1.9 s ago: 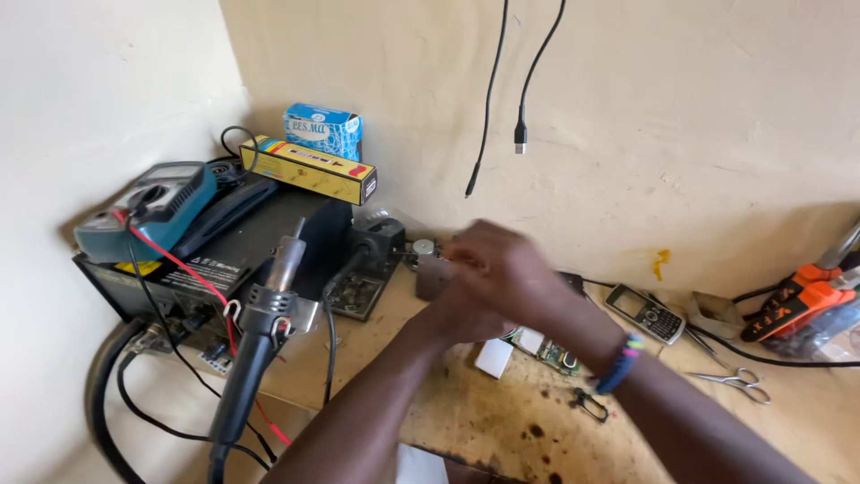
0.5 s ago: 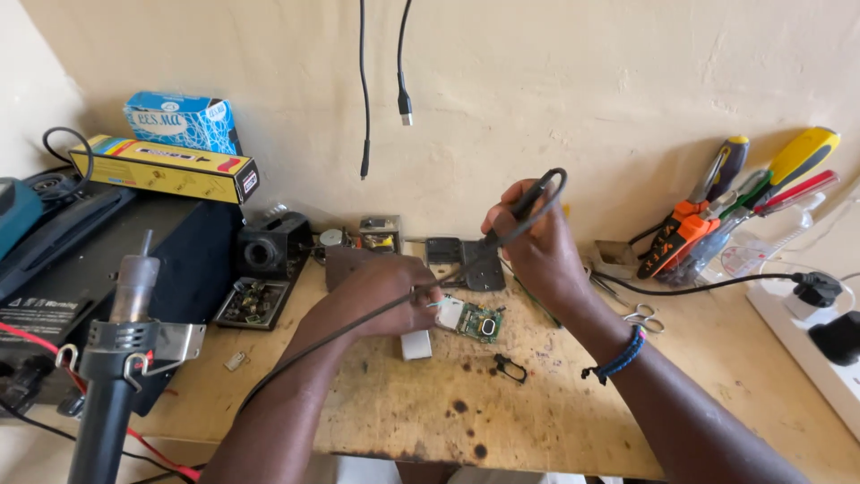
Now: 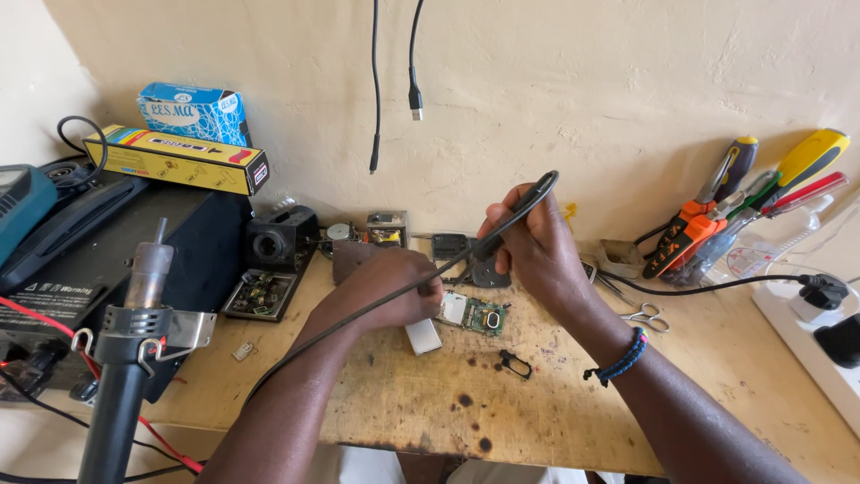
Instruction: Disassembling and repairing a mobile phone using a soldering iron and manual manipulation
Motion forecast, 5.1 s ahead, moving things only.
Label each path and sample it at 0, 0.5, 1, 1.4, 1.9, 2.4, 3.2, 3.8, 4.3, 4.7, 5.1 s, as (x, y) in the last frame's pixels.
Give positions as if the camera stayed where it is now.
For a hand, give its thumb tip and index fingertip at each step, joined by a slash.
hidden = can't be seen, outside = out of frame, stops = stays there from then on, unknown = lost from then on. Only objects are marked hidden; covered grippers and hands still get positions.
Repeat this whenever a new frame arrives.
black corded soldering iron: (492, 239) (499, 218) (497, 227) (494, 230) stops
right hand: (493, 209)/(499, 211) (487, 220)/(494, 216) (472, 225)/(484, 231) (470, 227)/(482, 232) (473, 228)/(482, 234) (469, 232)/(481, 237) (466, 231)/(484, 239) (471, 225)/(488, 234) stops

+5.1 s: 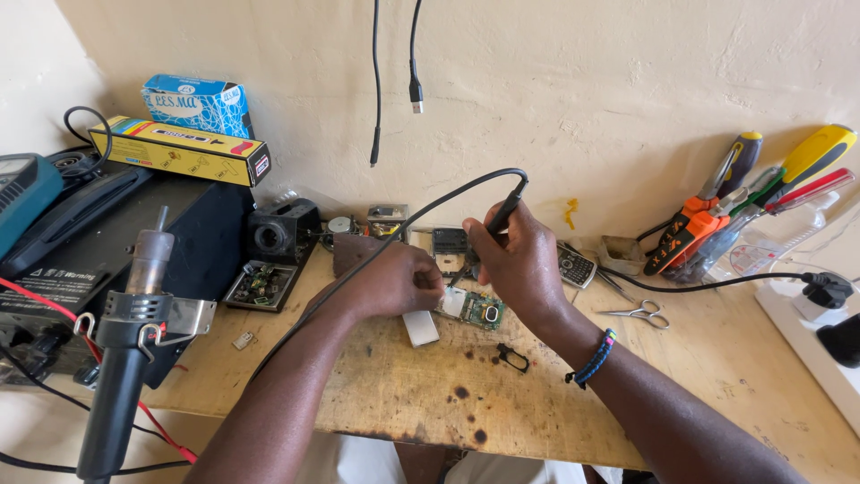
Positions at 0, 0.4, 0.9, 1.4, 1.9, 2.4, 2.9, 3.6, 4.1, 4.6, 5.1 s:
right hand: (475, 224)/(487, 234) (471, 226)/(483, 237) (460, 234)/(477, 240) (460, 234)/(479, 240) (460, 233)/(481, 241) (458, 233)/(480, 243) (464, 227)/(484, 241) (463, 227)/(479, 242) (465, 230)/(478, 241) (474, 224)/(487, 236) (476, 226)/(489, 237)

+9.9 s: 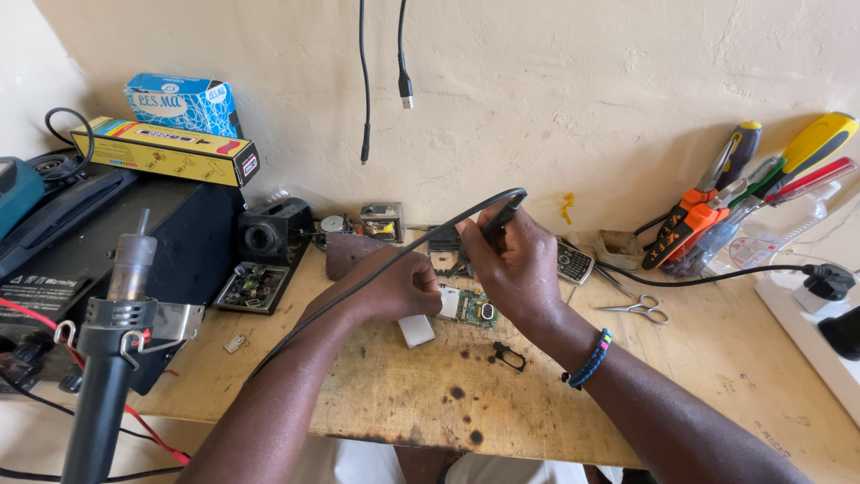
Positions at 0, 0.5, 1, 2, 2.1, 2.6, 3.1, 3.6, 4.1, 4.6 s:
black corded soldering iron: (490, 231) (490, 227) (279, 202) (237, 257) stops
phone circuit board with screen and keypad: (466, 307) (465, 308) (465, 308) (464, 308) (464, 308) (463, 308) (472, 277) (461, 266) (453, 251) (454, 254)
left hand: (450, 306)/(433, 304) (449, 303)/(427, 305) (455, 272)/(442, 283) (443, 281)/(436, 278) (444, 290)/(440, 284) (453, 328)/(448, 295) (457, 294)/(457, 268) (451, 256)/(457, 262) (443, 243)/(451, 245) (442, 245)/(450, 249)
right hand: (472, 223)/(484, 236) (473, 211)/(489, 221) (263, 192)/(272, 197) (514, 264)/(504, 258) (514, 259)/(504, 249) (496, 273)/(488, 260) (506, 283)/(478, 245) (473, 260)/(468, 241) (469, 266)/(463, 265) (465, 266)/(459, 273)

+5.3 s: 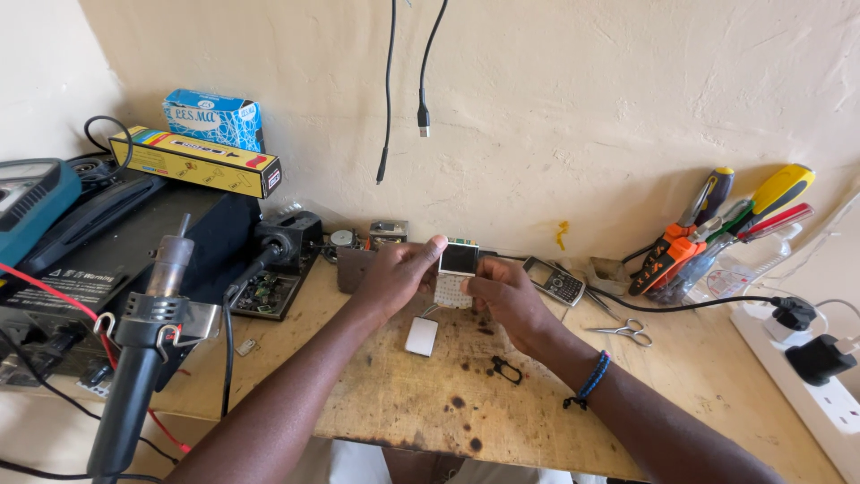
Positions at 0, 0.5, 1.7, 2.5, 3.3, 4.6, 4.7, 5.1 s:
left hand: (428, 244)/(433, 267) (431, 232)/(444, 260) (362, 204)/(369, 204) (363, 234)/(374, 222) (378, 229)/(377, 228) (372, 232)/(379, 228) (371, 232)/(378, 226) (361, 224)/(370, 218)

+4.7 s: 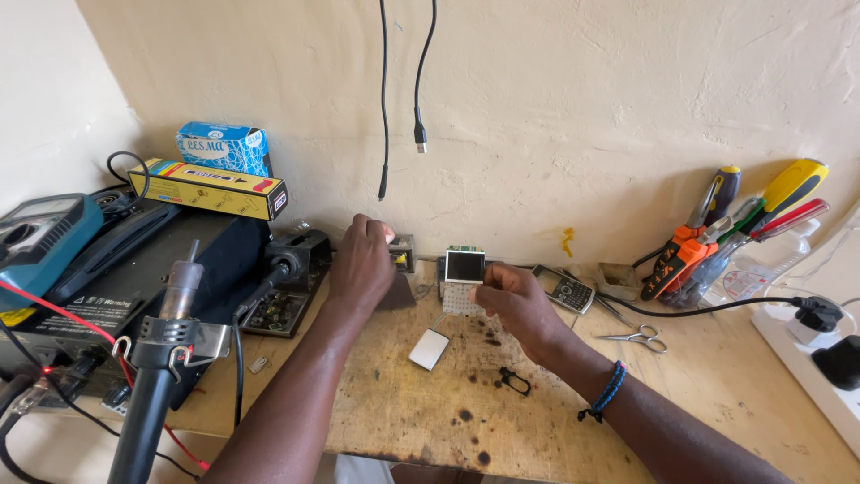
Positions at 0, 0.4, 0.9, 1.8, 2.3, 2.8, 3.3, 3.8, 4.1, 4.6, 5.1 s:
left hand: (377, 245)/(383, 240) (366, 239)/(374, 232) (387, 239)/(389, 237) (396, 233)/(400, 224) (394, 254)/(413, 238) (451, 286)/(449, 293) (460, 293)/(457, 291) (459, 293)/(462, 290) (450, 286)/(461, 287) (461, 284)/(457, 289) (467, 286)/(456, 292)

